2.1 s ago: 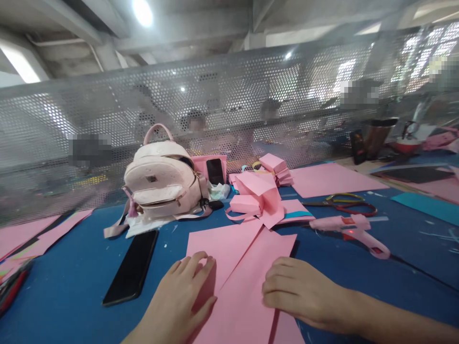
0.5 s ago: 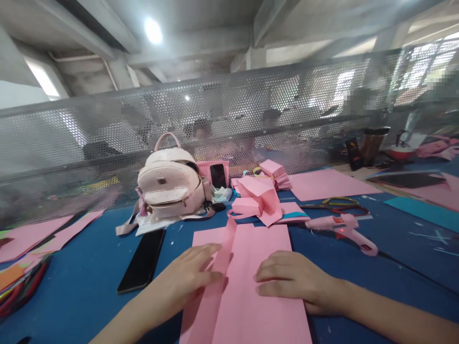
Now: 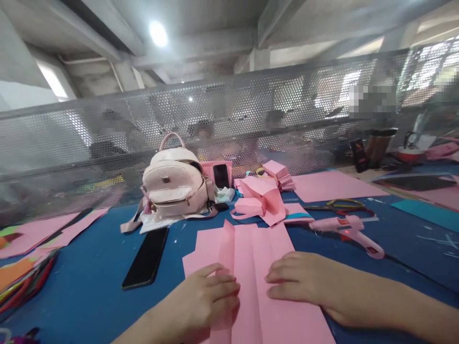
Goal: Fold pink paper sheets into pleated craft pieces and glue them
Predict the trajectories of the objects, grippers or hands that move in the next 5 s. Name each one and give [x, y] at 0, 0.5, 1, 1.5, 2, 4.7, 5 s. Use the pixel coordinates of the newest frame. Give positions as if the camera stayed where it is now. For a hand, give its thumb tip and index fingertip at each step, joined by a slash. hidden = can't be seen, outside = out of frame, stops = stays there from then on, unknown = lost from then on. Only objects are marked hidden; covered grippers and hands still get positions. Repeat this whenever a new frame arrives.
creased pink paper sheet: [255, 287] [258, 285] [251, 278] [260, 246] [257, 244] [253, 283] [261, 291]
left hand: [235, 303]/[245, 302] [236, 300]/[243, 287] [237, 311]/[246, 299] [239, 311]/[248, 300] [244, 301]/[254, 288] [222, 314]/[249, 298] [232, 315]/[252, 303]
right hand: [308, 292]/[268, 297] [167, 288]/[152, 274] [147, 259]/[147, 242] [141, 255]/[163, 217] [133, 270]/[159, 217] unknown

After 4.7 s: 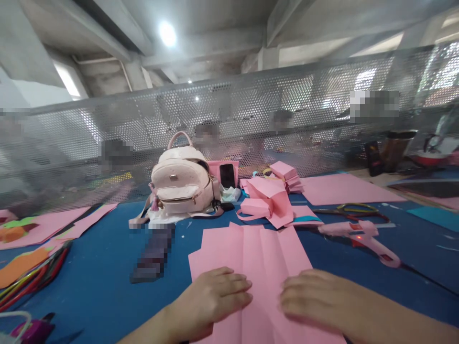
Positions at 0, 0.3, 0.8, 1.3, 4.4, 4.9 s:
creased pink paper sheet: [262, 285] [270, 293] [260, 305] [267, 298] [245, 275] [256, 271]
left hand: [229, 313]/[258, 299] [240, 315]/[261, 305] unknown

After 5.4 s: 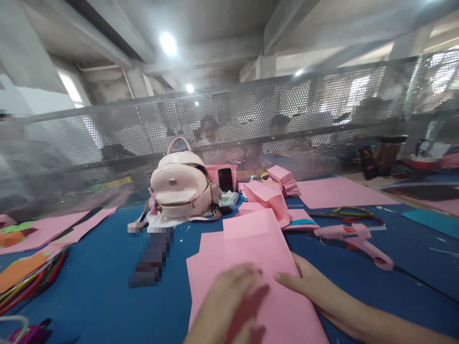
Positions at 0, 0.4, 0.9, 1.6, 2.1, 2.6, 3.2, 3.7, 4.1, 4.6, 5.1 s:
creased pink paper sheet: [265, 277] [256, 275] [249, 261] [250, 257] [249, 257] [250, 260] [253, 262] [256, 269] stops
left hand: [256, 315]/[259, 275] [225, 248]/[234, 256] [222, 243]/[217, 268] [219, 241]/[218, 266] [220, 239]/[216, 261] [217, 241]/[219, 261] [222, 248]/[216, 273] [226, 251]/[217, 278] [227, 257]/[221, 285] [225, 258]/[227, 282] [226, 256]/[223, 281]
right hand: [274, 270]/[260, 245] [267, 261]/[254, 246] [265, 248]/[257, 233] [264, 247]/[254, 236] [264, 247]/[256, 232] [266, 248]/[258, 234] [272, 246]/[260, 237] [269, 243]/[265, 233] [270, 244]/[266, 233] stops

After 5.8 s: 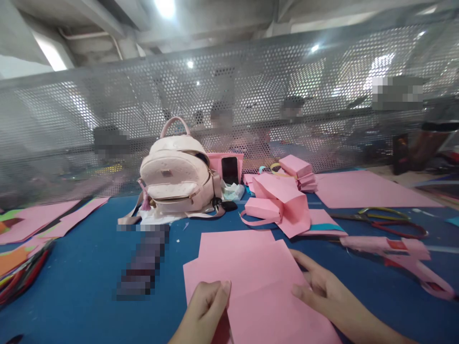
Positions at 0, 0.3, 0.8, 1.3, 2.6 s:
left hand: [232, 278]/[213, 309] [235, 280]/[216, 310] [240, 284]/[220, 312] [239, 285]/[229, 316] [231, 286]/[233, 293]
right hand: [290, 280]/[271, 245] [288, 281]/[272, 248] [291, 277]/[272, 244] [289, 282]/[273, 250] [288, 295]/[272, 255]

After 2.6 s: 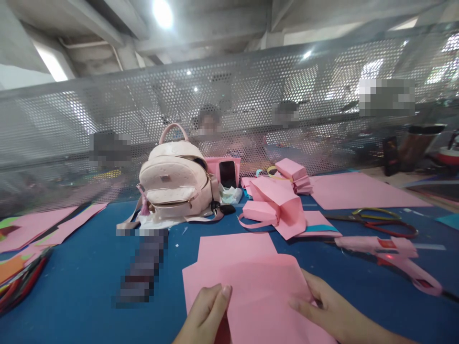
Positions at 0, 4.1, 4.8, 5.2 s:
creased pink paper sheet: [269, 311] [277, 313] [279, 319] [282, 332]
right hand: [284, 294]/[269, 257] [292, 266]/[274, 268] [292, 262]/[284, 282] [295, 265]/[281, 279]

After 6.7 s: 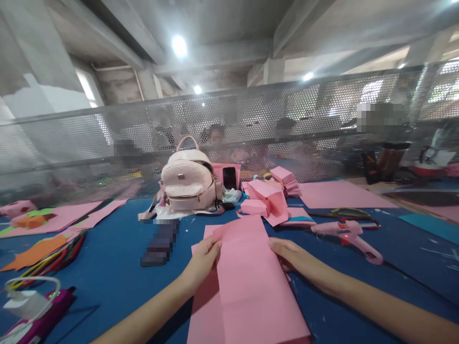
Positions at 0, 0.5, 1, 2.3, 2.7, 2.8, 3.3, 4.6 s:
creased pink paper sheet: [252, 279] [262, 284] [254, 262] [247, 246] stops
left hand: [227, 239]/[223, 250] [229, 257]/[229, 259] [227, 238]/[224, 250] [223, 234]/[230, 242] [226, 237]/[228, 252] [225, 236]/[230, 249] [222, 235]/[225, 246] [220, 233]/[224, 242]
right hand: [267, 241]/[264, 249] [265, 240]/[282, 252] [267, 236]/[278, 251] [266, 238]/[286, 251] [268, 236]/[288, 250] [267, 236]/[286, 250] [266, 242]/[284, 257] [266, 244]/[285, 253]

